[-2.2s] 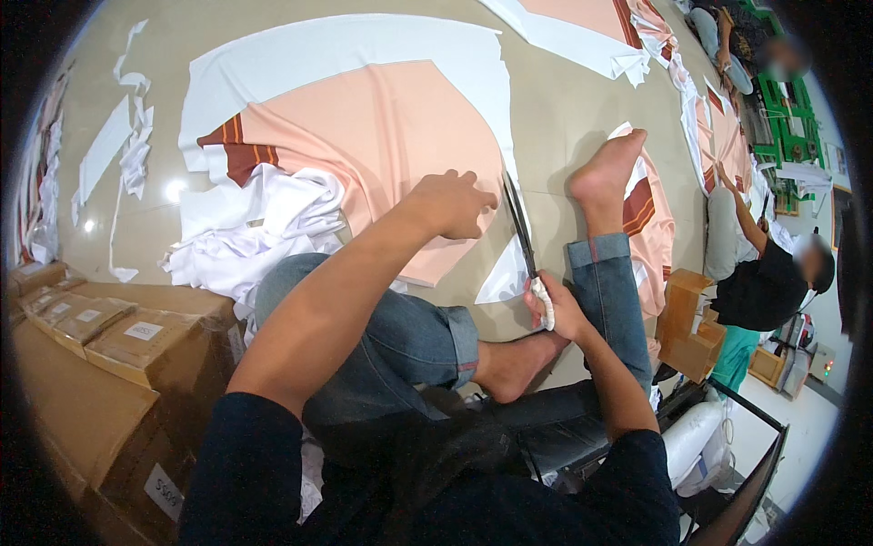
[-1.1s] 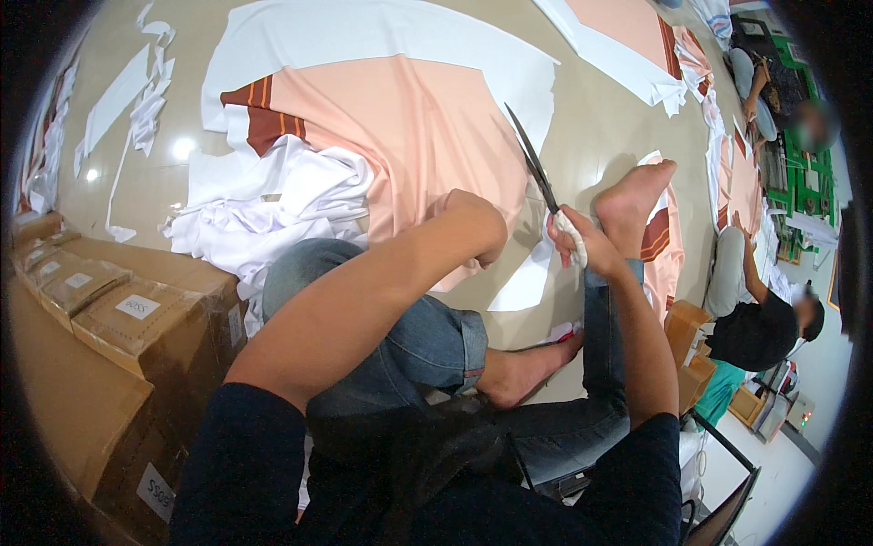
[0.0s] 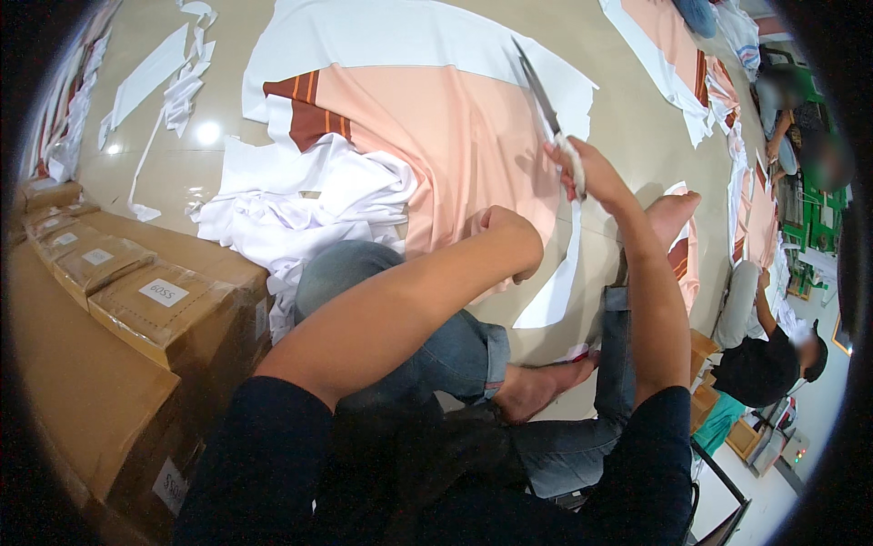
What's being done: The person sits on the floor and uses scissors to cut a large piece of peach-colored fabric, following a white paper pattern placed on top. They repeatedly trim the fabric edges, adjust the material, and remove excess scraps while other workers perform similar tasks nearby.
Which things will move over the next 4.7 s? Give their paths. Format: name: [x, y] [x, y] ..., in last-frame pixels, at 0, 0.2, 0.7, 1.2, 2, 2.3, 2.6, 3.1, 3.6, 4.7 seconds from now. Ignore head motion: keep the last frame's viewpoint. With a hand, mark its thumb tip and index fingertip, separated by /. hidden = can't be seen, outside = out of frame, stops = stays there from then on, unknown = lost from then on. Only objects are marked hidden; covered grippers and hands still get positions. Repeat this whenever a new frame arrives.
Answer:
large scissors with white-wrapped handles: [554, 126] [544, 102] [604, 263] [554, 295] [578, 233] [588, 215] [594, 192] [609, 144] [615, 116] [608, 103]
peach fabric panel with brown striped band: [443, 147] [446, 148] [508, 97] [502, 116] [496, 123] [498, 115] [500, 117] [495, 124] [497, 121] [483, 108]
left hand: [506, 278]/[503, 263] [514, 277]/[502, 260] [513, 193]/[509, 156] [520, 245]/[528, 222] [514, 256]/[527, 231] [512, 259]/[525, 233] [511, 267]/[525, 237] [503, 261]/[523, 241] [501, 267]/[523, 245] [474, 223]/[462, 217]
right hand: [542, 146]/[553, 161] [532, 127]/[548, 132] [590, 267]/[580, 279] [541, 314]/[533, 319] [560, 248]/[554, 261] [571, 228]/[564, 247] [584, 197]/[572, 222] [605, 147]/[591, 176] [605, 117]/[602, 148] [608, 89]/[597, 112]

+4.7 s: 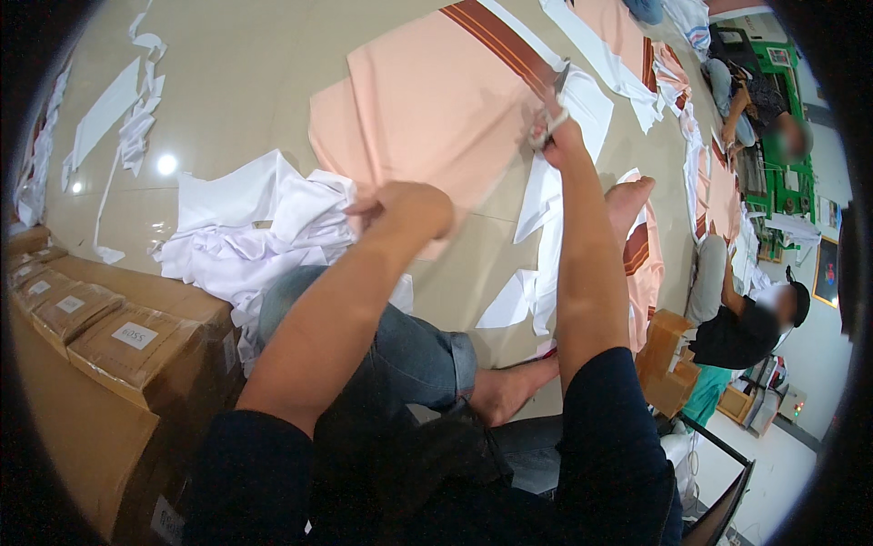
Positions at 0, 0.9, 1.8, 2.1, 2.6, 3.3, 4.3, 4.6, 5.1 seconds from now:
large scissors with white-wrapped handles: [552, 101] [498, 292] [513, 228] [509, 208] [514, 170] [514, 141] [556, 248] [559, 246] [639, 341]
peach fabric panel with brown striped band: [426, 120] [395, 125] [400, 130] [401, 124] [401, 123] [401, 122] hidden hidden hidden
white fabric offcut strips: [543, 225] [543, 225] [543, 225] [543, 225] [543, 225] [543, 225] [543, 225] [543, 225] [535, 359]
left hand: [426, 236]/[414, 231] [452, 201]/[452, 123] [446, 212]/[455, 131] [448, 211]/[454, 130] unknown
right hand: [551, 87]/[542, 111] [489, 321]/[485, 318] [497, 248]/[497, 263] [494, 221]/[497, 240] [499, 179]/[503, 204] [495, 155]/[507, 173] [544, 263]/[540, 272] [548, 258]/[541, 268] [626, 357]/[610, 352]

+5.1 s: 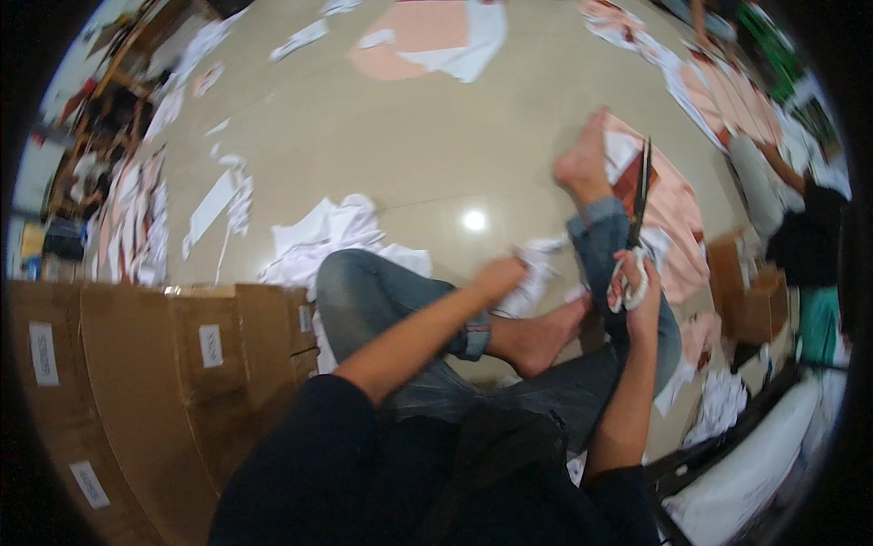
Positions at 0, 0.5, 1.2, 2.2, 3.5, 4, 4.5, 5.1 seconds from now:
large scissors with white-wrapped handles: [636, 229] [666, 240] [683, 240] [631, 213] [597, 186] [540, 270] [499, 299] [492, 292]
peach fabric with brown striped bands and white edges: [662, 205] [662, 205] [661, 206] [537, 158] [504, 178] [486, 171] [474, 172] [476, 171]
white fabric offcut strips: [529, 277] [440, 229] [440, 229] [440, 229] hidden hidden hidden hidden
left hand: [515, 275]/[516, 278] [345, 205]/[341, 198] [640, 206]/[643, 203] [490, 214]/[492, 189] [411, 121]/[393, 97] [445, 266]/[459, 226] [477, 259]/[477, 252] [470, 255]/[476, 252]
right hand: [626, 248]/[617, 256] [665, 241]/[641, 250] [672, 240]/[654, 249] [608, 229]/[613, 234] [604, 223]/[618, 202] [540, 289]/[538, 308] [494, 310]/[493, 336] [476, 306]/[482, 331]

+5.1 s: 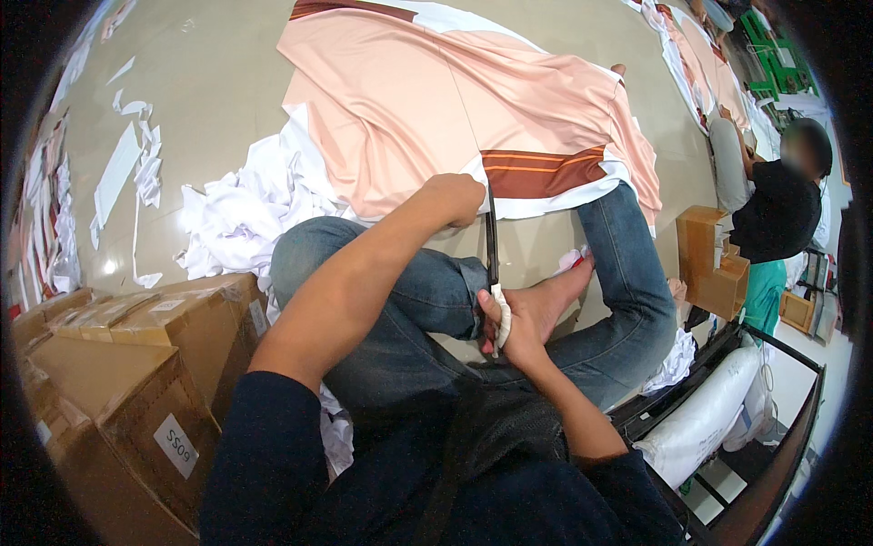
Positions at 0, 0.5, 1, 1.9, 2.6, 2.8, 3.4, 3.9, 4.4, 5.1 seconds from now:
large scissors with white-wrapped handles: [494, 268] [498, 243] [507, 233] [502, 198] [496, 160] [488, 145] [481, 122] [522, 208] [499, 179] [477, 153]
peach fabric with brown striped bands and white edges: [467, 112] [465, 111] [462, 111] [460, 112] [450, 111] [447, 110] [440, 107] [448, 124] [440, 130] [433, 128]
left hand: [456, 216]/[460, 211] [463, 220]/[461, 213] [459, 217]/[459, 213] [458, 223]/[462, 219] [450, 183]/[432, 106] unknown
right hand: [480, 288]/[480, 310] [488, 260]/[484, 281] [503, 256]/[501, 272] [495, 223]/[500, 230] [487, 184]/[492, 190] [477, 165]/[486, 174] [476, 145]/[486, 158] [521, 243]/[525, 235] [495, 212]/[508, 208] [468, 181]/[483, 185]

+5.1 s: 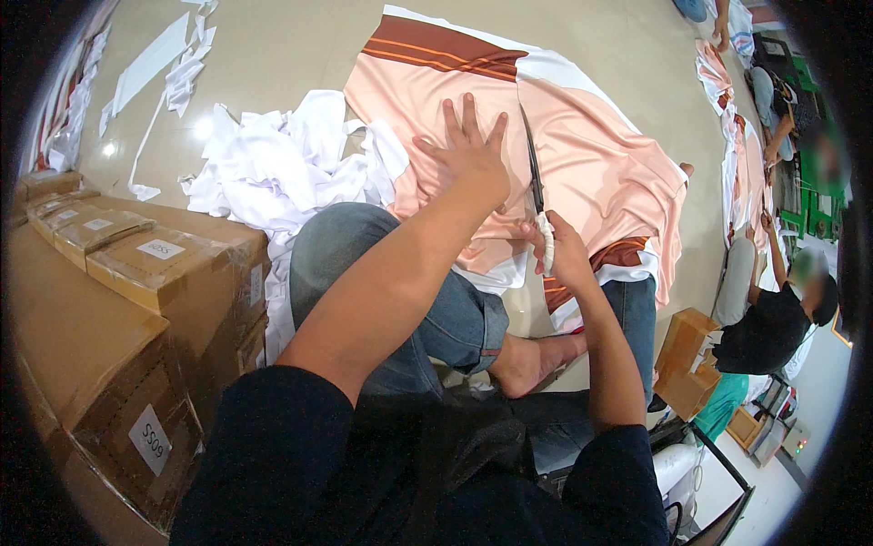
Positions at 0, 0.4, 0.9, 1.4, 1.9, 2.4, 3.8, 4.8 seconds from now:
large scissors with white-wrapped handles: [537, 197] [534, 169] [531, 144] [536, 152] [555, 210] [552, 206] [518, 174] [510, 144]
peach fabric with brown striped bands and white edges: [505, 153] [504, 151] [502, 148] [504, 152] [505, 175] [504, 174] hidden [488, 175]
right hand: [520, 222]/[527, 228] [516, 191]/[523, 203] [511, 162]/[524, 182] [525, 175]/[527, 190] [551, 240]/[554, 242] [545, 240]/[552, 236] [506, 195]/[508, 206] [493, 164]/[492, 183]

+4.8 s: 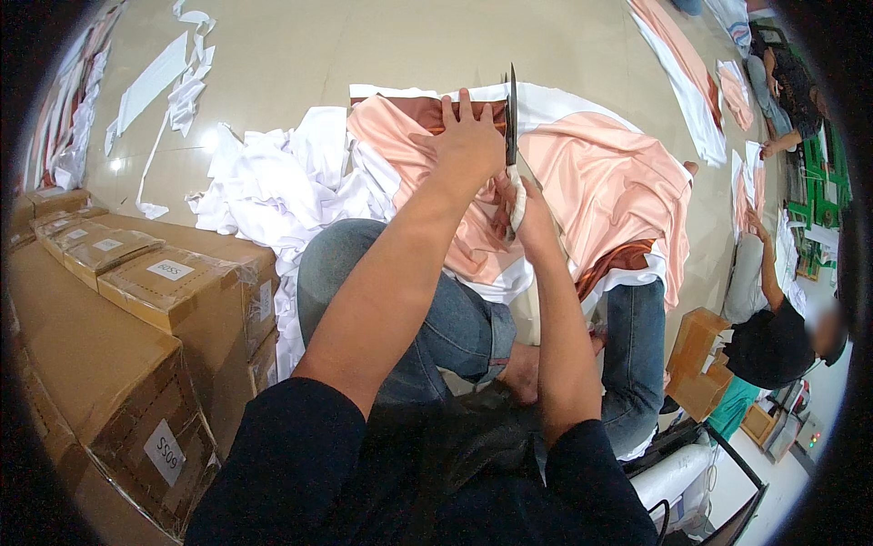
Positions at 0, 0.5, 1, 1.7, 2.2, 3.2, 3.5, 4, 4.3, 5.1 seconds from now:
large scissors with white-wrapped handles: [511, 153] [596, 209] [569, 270] [567, 230] [544, 245] [543, 203] [543, 171] [542, 145] [540, 135] [570, 251]
peach fabric with brown striped bands and white edges: [491, 184] [476, 169] [461, 136] [443, 126] [442, 129] [442, 137] [442, 135] [442, 131] [439, 129] [452, 99]
left hand: [494, 149]/[482, 106] [516, 172]/[505, 116] [474, 163]/[494, 100] [485, 169]/[487, 99] [493, 187]/[506, 115] [493, 183]/[507, 116] unknown
right hand: [495, 174]/[496, 192] [577, 220]/[572, 233] [557, 288]/[549, 296] [551, 249]/[550, 261] [527, 274]/[536, 280] [525, 223]/[534, 239] [523, 192]/[533, 208] [522, 162]/[532, 179] [521, 149]/[535, 164] [548, 264]/[552, 269]

